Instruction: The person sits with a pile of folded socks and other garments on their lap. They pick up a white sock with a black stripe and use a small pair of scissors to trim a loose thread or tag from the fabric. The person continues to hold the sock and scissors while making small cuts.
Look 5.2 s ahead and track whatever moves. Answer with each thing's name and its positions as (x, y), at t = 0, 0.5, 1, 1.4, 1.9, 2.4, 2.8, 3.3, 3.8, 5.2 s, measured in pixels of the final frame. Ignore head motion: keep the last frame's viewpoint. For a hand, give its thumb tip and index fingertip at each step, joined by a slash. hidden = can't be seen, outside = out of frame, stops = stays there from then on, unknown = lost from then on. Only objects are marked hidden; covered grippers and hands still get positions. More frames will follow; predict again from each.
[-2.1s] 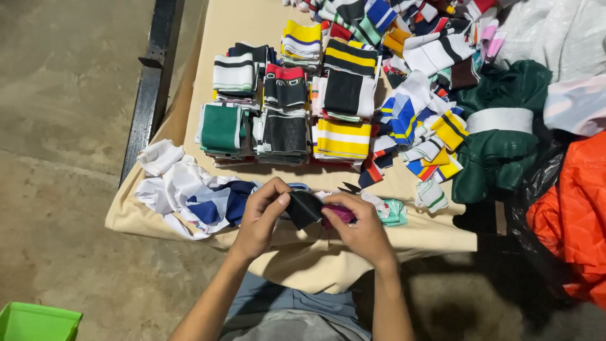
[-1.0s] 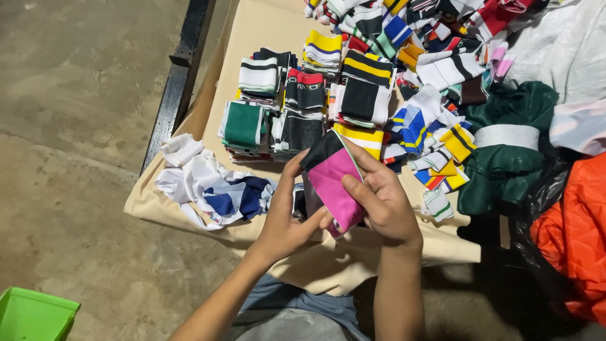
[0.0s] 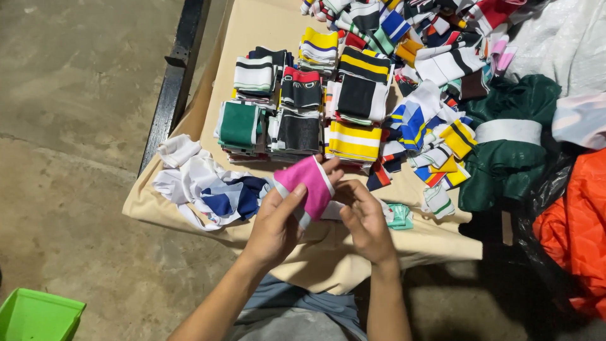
pink, black and white fabric strip: (305, 188) (304, 183) (314, 198) (311, 198) (312, 186) (321, 192) (328, 193) (320, 191) (320, 191) (319, 209)
left hand: (307, 178)/(324, 161) (292, 184)/(302, 150) (285, 179)/(314, 166) (304, 190)/(312, 158) (305, 179)/(339, 182) (307, 212)/(319, 207) (299, 205)/(320, 202) (309, 201)/(328, 190) (320, 238)/(317, 200) (279, 178)/(280, 156)
right hand: (340, 205)/(326, 188) (334, 199)/(343, 205) (326, 187)/(327, 187) (317, 216)/(322, 215) (322, 185)/(323, 187) (343, 179)/(339, 178) (352, 178)/(343, 177) (322, 196)/(322, 183) (321, 205)/(320, 189) (373, 222)/(356, 218)

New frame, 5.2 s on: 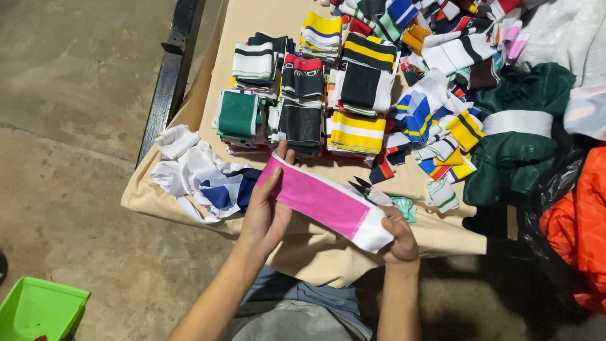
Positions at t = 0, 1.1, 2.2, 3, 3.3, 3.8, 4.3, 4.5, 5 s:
pink, black and white fabric strip: (324, 205) (326, 204) (324, 200) (309, 193) (303, 186) (322, 203) (328, 195) (322, 196) (323, 198)
left hand: (283, 173)/(285, 149) (318, 194)/(329, 173) (321, 202)/(336, 174) (273, 166)/(300, 155) (251, 163)/(276, 144) (313, 201)/(326, 176) (334, 227)/(330, 171) (302, 221)/(312, 164) (315, 202)/(304, 183)
right hand: (379, 219)/(361, 214) (332, 197)/(315, 195) (344, 182)/(335, 208) (330, 198)/(320, 187) (342, 189)/(337, 192) (326, 190)/(324, 205) (325, 192)/(322, 197) (334, 192)/(329, 201) (343, 189)/(336, 197)

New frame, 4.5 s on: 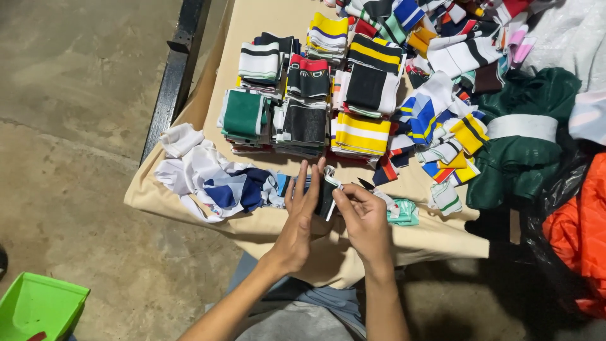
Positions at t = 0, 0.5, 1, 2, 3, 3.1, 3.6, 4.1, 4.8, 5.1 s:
pink, black and white fabric strip: (325, 197) (325, 199) (332, 172) (302, 123) stops
small scissors with white-wrapped handle: (380, 195) (380, 195) (380, 195) (380, 195) (376, 194) (379, 195) (386, 200) (396, 191) (369, 204) (370, 203)
left hand: (305, 222)/(316, 165) (317, 202)/(307, 183) (317, 166)/(308, 147) (294, 142)/(306, 123) (325, 200)/(327, 183) (328, 199)/(326, 184) (330, 204)/(324, 205) (328, 198)/(322, 197) (319, 195)/(315, 195) (326, 197)/(315, 199)
right hand: (337, 193)/(331, 202) (346, 190)/(339, 198) (352, 171)/(351, 169) (312, 145)/(306, 113) (371, 201)/(381, 190) (373, 206)/(381, 189) (381, 202)/(388, 201) (390, 192)/(389, 186) (361, 208)/(361, 200) (353, 205)/(366, 210)

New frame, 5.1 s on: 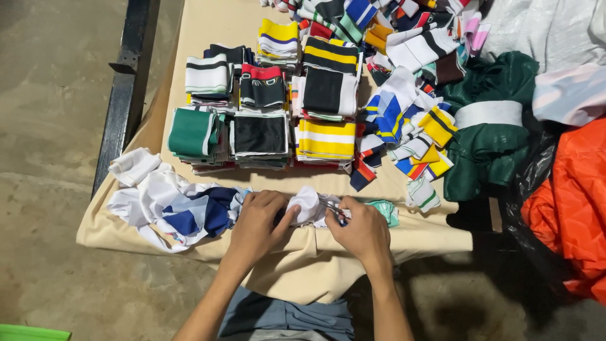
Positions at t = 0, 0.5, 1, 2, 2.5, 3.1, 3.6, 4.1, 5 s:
small scissors with white-wrapped handle: (341, 212) (345, 208) (348, 209) (354, 202) (462, 113) (446, 62) (429, 73) (445, 115) (357, 197)
white sock fabric with black stripe: (421, 48) (421, 48) (421, 48) (421, 48) (421, 48) (443, 31) (430, 46) (377, 104) (305, 192)
left hand: (297, 209)/(287, 214) (293, 205)/(287, 206) (297, 207)/(291, 206) (306, 219)/(293, 229) (446, 151)/(441, 170) (422, 40)/(418, 33) (424, 46)/(421, 38) (384, 102)/(409, 74) (293, 188)/(299, 175)
right hand: (328, 214)/(342, 217) (329, 203)/(348, 220) (333, 204)/(349, 222) (344, 198)/(352, 213) (434, 92)/(441, 104) (426, 49)/(425, 65) (420, 69)/(417, 76) (408, 107)/(400, 95) (334, 193)/(339, 186)

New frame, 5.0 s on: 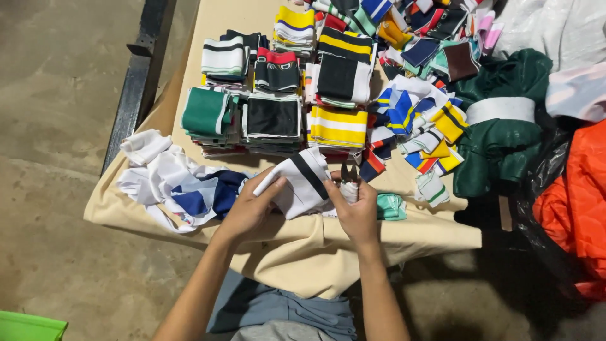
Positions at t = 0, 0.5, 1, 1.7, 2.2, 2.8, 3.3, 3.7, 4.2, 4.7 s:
small scissors with white-wrapped handle: (348, 187) (347, 188) (356, 184) (349, 189) (365, 191) (348, 193) (369, 189) (367, 186) (355, 187) (341, 200)
white sock fabric with black stripe: (297, 182) (303, 193) (311, 189) (304, 186) (307, 185) (286, 149) (309, 186) (296, 191) (297, 200) (289, 199)
left hand: (284, 177)/(291, 164) (296, 197)/(309, 169) (294, 186)/(306, 177) (298, 194)/(301, 161) (287, 188)/(296, 178) (246, 141)/(254, 119) (310, 206)/(298, 182) (292, 221)/(302, 213) (292, 224)/(281, 185) (288, 222)/(275, 220)
right hand: (327, 183)/(331, 176) (330, 184)/(326, 178) (335, 179)/(333, 172) (328, 188)/(331, 186) (340, 184)/(338, 194) (324, 201)/(331, 202) (343, 189)/(343, 192) (342, 185)/(335, 192) (337, 183)/(327, 184) (319, 203)/(321, 202)

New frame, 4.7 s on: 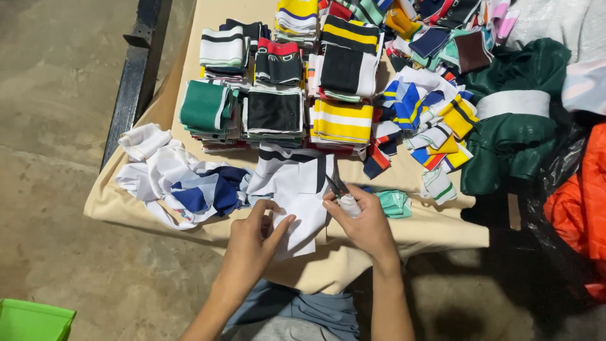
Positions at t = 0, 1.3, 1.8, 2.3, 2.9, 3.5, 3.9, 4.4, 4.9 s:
small scissors with white-wrapped handle: (346, 200) (346, 197) (355, 198) (369, 203) (362, 206) (351, 208) (360, 208) (346, 207) (339, 210)
left hand: (293, 220)/(279, 218) (283, 195)/(289, 186) (308, 202)/(299, 154) (314, 206)/(324, 182) (316, 204)/(323, 189) (317, 206)/(318, 189) (314, 200)/(318, 185) (308, 202)/(315, 187) (310, 204)/(320, 181)
right hand: (324, 202)/(326, 201) (327, 198)/(334, 185) (332, 198)/(331, 190) (337, 201)/(351, 206) (332, 208)/(350, 210) (330, 207)/(336, 206) (353, 203)/(340, 202) (338, 207)/(329, 193) (332, 209)/(326, 199)

